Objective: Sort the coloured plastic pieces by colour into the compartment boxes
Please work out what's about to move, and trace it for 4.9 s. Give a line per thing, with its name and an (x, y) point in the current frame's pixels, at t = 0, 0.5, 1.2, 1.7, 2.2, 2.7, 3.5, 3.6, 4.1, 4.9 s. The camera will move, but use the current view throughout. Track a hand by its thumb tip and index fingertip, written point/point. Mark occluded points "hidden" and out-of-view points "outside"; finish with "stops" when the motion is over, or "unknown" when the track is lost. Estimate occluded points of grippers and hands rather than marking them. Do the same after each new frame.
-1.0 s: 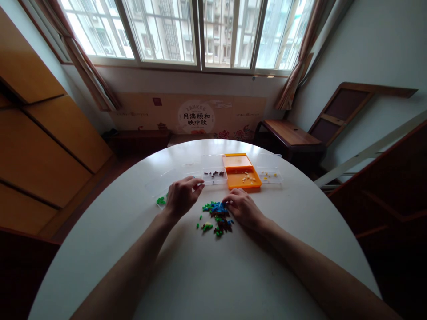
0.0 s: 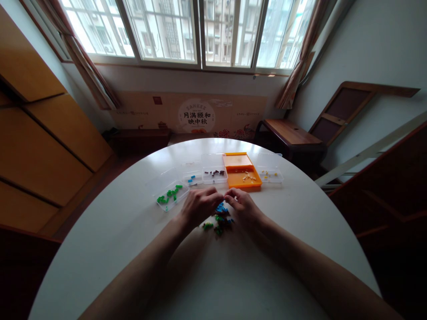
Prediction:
small blue plastic piece: (223, 198) (198, 176) hidden hidden hidden hidden hidden hidden hidden hidden
small blue plastic piece: hidden hidden (220, 203) (224, 196) (225, 195) (190, 177) hidden hidden hidden hidden
small blue plastic piece: hidden hidden hidden hidden hidden hidden (224, 209) (223, 208) (223, 198) hidden
left hand: (221, 198)/(222, 201) (196, 179)/(195, 179) (197, 180)/(195, 182) (215, 194)/(214, 195) (220, 198)/(222, 201) (191, 177)/(189, 174) (200, 183)/(201, 183) (202, 185)/(203, 184) (222, 203)/(221, 202) (188, 173)/(188, 174)
right hand: (225, 197)/(224, 200) (226, 197)/(224, 195) (227, 205)/(219, 204) (227, 198)/(224, 199) (226, 197)/(227, 195) (222, 202)/(220, 197) (227, 211)/(224, 211) (226, 209)/(223, 210) (224, 199)/(223, 201) (224, 202)/(220, 201)

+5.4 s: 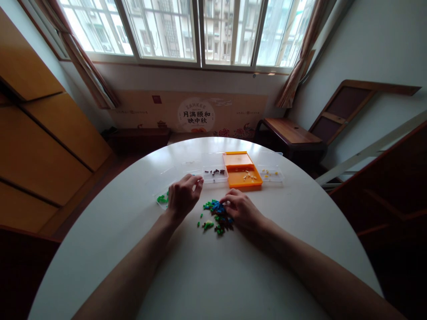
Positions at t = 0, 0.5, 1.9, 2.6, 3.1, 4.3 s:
small blue plastic piece: (221, 204) (221, 206) (224, 196) hidden hidden hidden
left hand: (201, 181)/(201, 181) (209, 188)/(209, 188) (221, 198)/(222, 195) (218, 195)/(217, 196) (190, 175)/(192, 170) (220, 198)/(221, 200)
right hand: (227, 206)/(219, 204) (224, 205)/(221, 207) (226, 198)/(226, 197) (226, 198)/(225, 194) (230, 208)/(222, 206) (225, 198)/(225, 196)

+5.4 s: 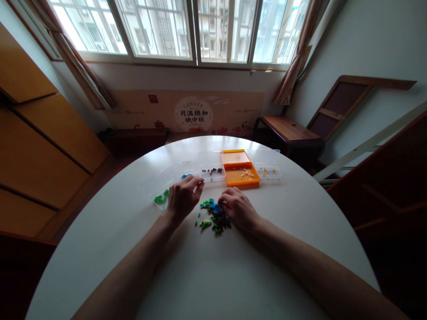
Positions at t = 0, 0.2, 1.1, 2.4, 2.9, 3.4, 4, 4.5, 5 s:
small blue plastic piece: (219, 205) (219, 204) (189, 176) hidden hidden hidden hidden hidden hidden
small blue plastic piece: hidden hidden hidden hidden (205, 207) (204, 207) (195, 179) hidden hidden
small blue plastic piece: hidden hidden hidden hidden hidden hidden (219, 205) (220, 197) (223, 196)
left hand: (201, 183)/(202, 182) (207, 187)/(208, 187) (192, 178)/(188, 174) (204, 187)/(204, 187) (202, 206)/(205, 209) (200, 207)/(202, 210) (195, 178)/(194, 180) (205, 182)/(207, 181) (224, 198)/(221, 198)
right hand: (222, 204)/(218, 206) (222, 202)/(219, 205) (223, 202)/(219, 198) (221, 205)/(217, 206) (222, 206)/(219, 206) (222, 206)/(219, 207) (222, 206)/(219, 206) (221, 199)/(219, 199) (223, 195)/(221, 198)

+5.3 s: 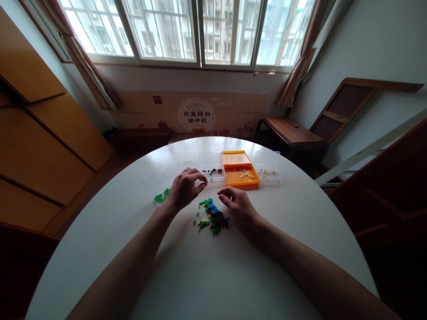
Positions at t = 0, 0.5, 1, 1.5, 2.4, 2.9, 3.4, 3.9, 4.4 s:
small blue plastic piece: hidden hidden hidden hidden (211, 206) (215, 198) (192, 175) hidden hidden
left hand: (205, 183)/(206, 184) (190, 168)/(194, 165) (198, 202)/(198, 203) (205, 205)/(204, 207) (207, 206)/(207, 206) (215, 199)/(212, 201) (192, 177)/(191, 176) (188, 172)/(188, 170) (215, 196)/(213, 196)
right hand: (220, 196)/(218, 196) (222, 203)/(214, 199) (218, 207)/(211, 207) (218, 208)/(212, 208) (216, 206)/(212, 208) (217, 197)/(216, 199) (216, 198)/(215, 196) (216, 207)/(212, 207) (215, 195)/(215, 198)

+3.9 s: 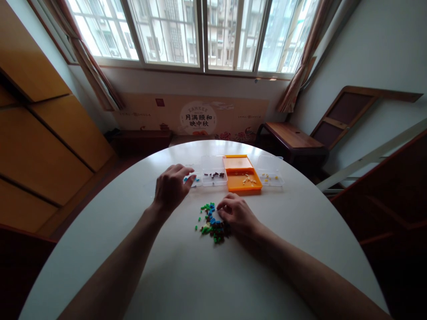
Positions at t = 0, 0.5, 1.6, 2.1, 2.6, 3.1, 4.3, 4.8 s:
left hand: (193, 176)/(193, 173) (221, 202)/(218, 201) (186, 170)/(187, 165) (193, 173)/(193, 172) (200, 210)/(202, 209) (200, 218)/(201, 219) (195, 217)/(196, 218) (195, 217)/(196, 218)
right hand: (220, 212)/(216, 212) (221, 200)/(220, 203) (222, 202)/(218, 200) (219, 213)/(213, 214) (217, 210)/(215, 212) (214, 208)/(213, 210) (211, 209)/(207, 211) (207, 211)/(204, 212)

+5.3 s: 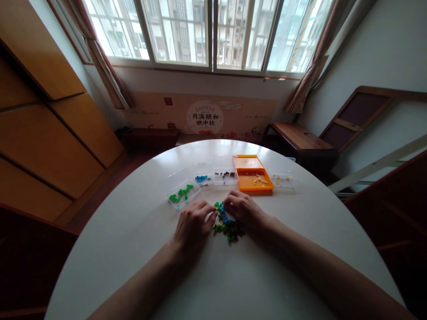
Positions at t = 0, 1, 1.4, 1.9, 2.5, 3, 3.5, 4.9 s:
small blue plastic piece: (223, 207) (207, 175) hidden hidden hidden hidden hidden hidden
left hand: (215, 213)/(215, 215) (212, 213)/(212, 217) (211, 212)/(211, 215) (213, 211)/(213, 212) (218, 203)/(222, 203) (223, 203)/(223, 206) (221, 204)/(223, 208) (220, 194)/(224, 194)
right hand: (226, 206)/(226, 210) (210, 172)/(208, 174) (216, 182)/(213, 180) (230, 203)/(225, 202) (232, 207)/(227, 203) stops

